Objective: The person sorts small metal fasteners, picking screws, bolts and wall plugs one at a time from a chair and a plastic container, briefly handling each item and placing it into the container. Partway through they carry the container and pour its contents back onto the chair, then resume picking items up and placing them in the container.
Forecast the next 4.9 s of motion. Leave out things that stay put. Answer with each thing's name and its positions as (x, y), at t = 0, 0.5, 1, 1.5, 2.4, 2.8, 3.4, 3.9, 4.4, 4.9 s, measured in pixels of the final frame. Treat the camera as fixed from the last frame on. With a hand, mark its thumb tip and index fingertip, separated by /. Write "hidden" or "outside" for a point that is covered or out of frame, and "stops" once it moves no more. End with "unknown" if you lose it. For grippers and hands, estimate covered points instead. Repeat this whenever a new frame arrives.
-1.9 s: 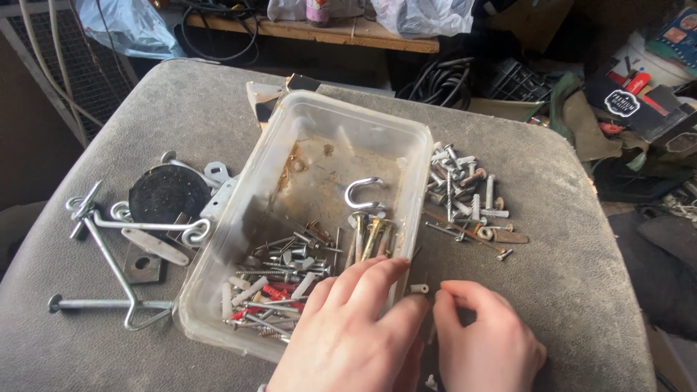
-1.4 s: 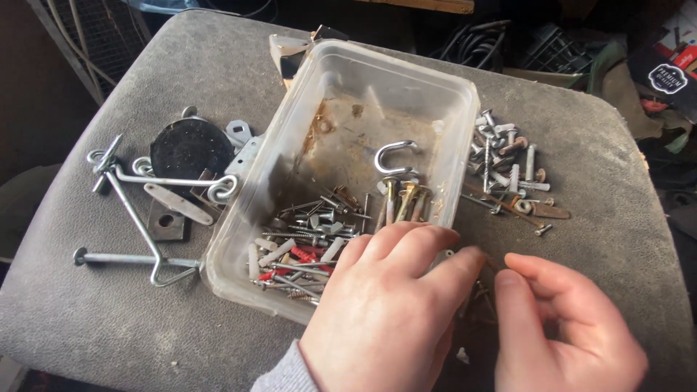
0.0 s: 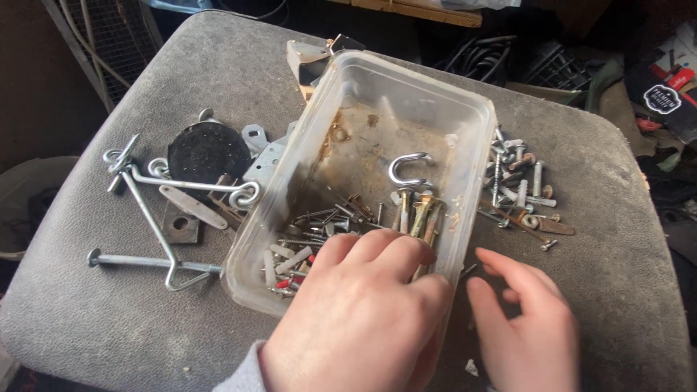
long rusty screw: hidden hidden (473, 243) (383, 276) (361, 288) hidden hidden hidden hidden hidden
brass screw with nut: hidden hidden hidden hidden hidden hidden hidden (494, 296) (493, 309) (384, 318)
left hand: (437, 330)/(432, 301) (444, 322)/(447, 291) (446, 314)/(449, 279) (357, 274)/(349, 268) (328, 292)/(330, 289) (347, 303)/(345, 299) (513, 324)/(492, 304) (494, 339)/(495, 322) (445, 320)/(464, 298) (366, 317)/(356, 329)
right hand: (478, 283)/(481, 251) (445, 261)/(442, 252) (477, 259)/(477, 265) (412, 290)/(410, 291) (356, 300)/(356, 285) (411, 278)/(403, 268) (497, 328)/(507, 342) (509, 334)/(486, 334) (474, 347)/(485, 365) (393, 327)/(400, 331)

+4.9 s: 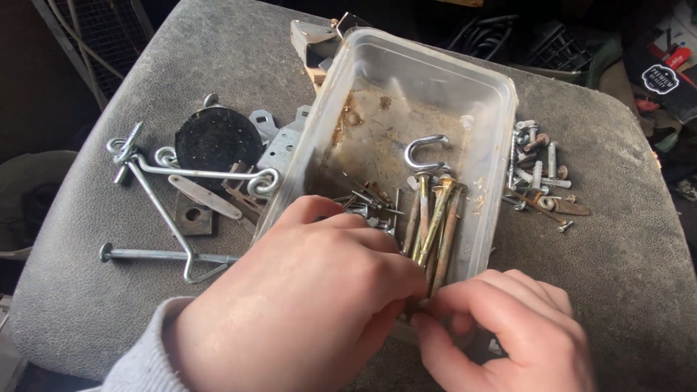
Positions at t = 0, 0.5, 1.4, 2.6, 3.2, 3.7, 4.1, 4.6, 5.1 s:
brass screw with nut: (414, 308) (381, 307) hidden hidden hidden hidden hidden hidden hidden
small flat-headed screw: hidden hidden hidden hidden hidden hidden hidden (482, 249) (520, 265)
left hand: (398, 308)/(388, 320) (353, 313)/(362, 295) (544, 339)/(525, 324) (523, 310)/(520, 322) unknown
right hand: (420, 316)/(429, 320) (388, 319)/(390, 312) (555, 312)/(555, 294) (539, 307)/(530, 304) (538, 292)/(535, 298) (454, 294)/(447, 297) (528, 277)/(525, 252) (494, 266)/(487, 255) (531, 280)/(528, 275)

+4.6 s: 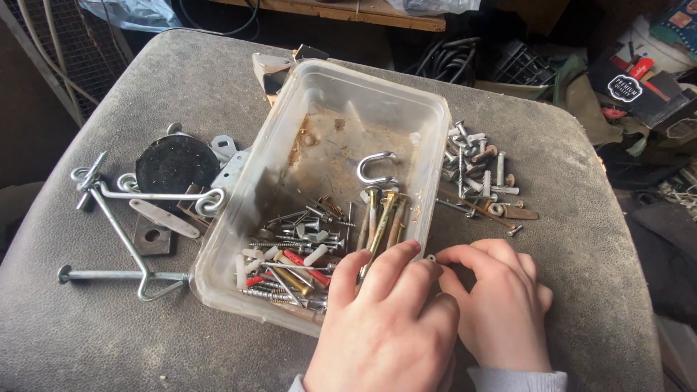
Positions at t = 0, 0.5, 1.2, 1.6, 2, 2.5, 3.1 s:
small flat-headed screw: (432, 259) (457, 273) hidden hidden hidden hidden hidden
left hand: (451, 325)/(444, 311) (438, 328)/(437, 306) (370, 300)/(358, 293) (459, 319)/(455, 324) (457, 324)/(444, 290) (479, 296)/(451, 287) (503, 311)/(478, 302)
right hand: (443, 275)/(437, 265) (467, 286)/(465, 281) (426, 278)/(422, 258) (443, 262)/(435, 238) (440, 271)/(432, 245) (433, 259)/(432, 251) (499, 269)/(495, 266)

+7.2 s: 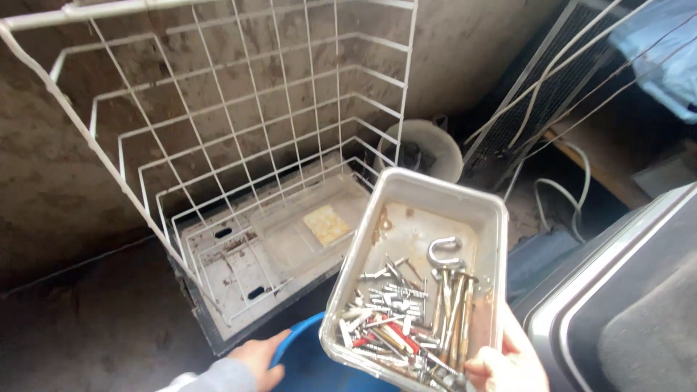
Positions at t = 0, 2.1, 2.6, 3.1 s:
clear plastic tub of screws and bolts: (419, 283) hidden (324, 272) hidden
empty clear plastic tub with yellow label: (310, 231) (283, 199) (299, 206) (342, 220)
left hand: (279, 370)/(294, 330) (234, 259)/(222, 236) (243, 259)/(241, 244) (264, 265)/(264, 242)

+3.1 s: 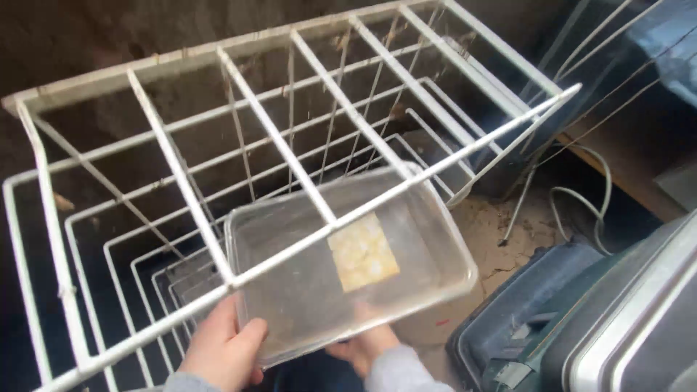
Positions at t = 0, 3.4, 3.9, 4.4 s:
empty clear plastic tub with yellow label: (348, 261) outside outside hidden

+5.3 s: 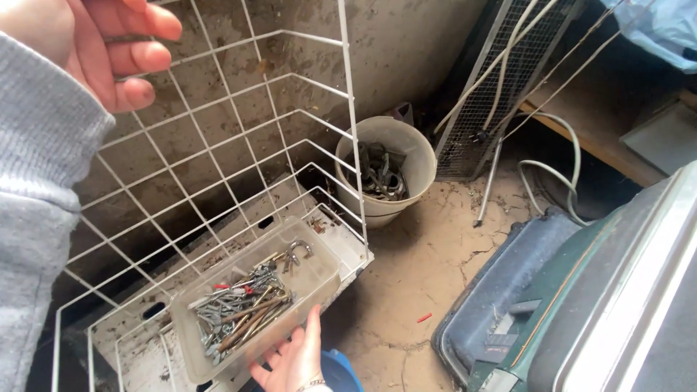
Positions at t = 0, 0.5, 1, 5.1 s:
clear plastic tub of screws and bolts: (256, 299) (271, 306) (286, 312) hidden
white wire basket: (212, 174) (227, 165) (237, 173) hidden
left hand: outside/(147, 2) outside/(124, 2) outside/(157, 25) unknown

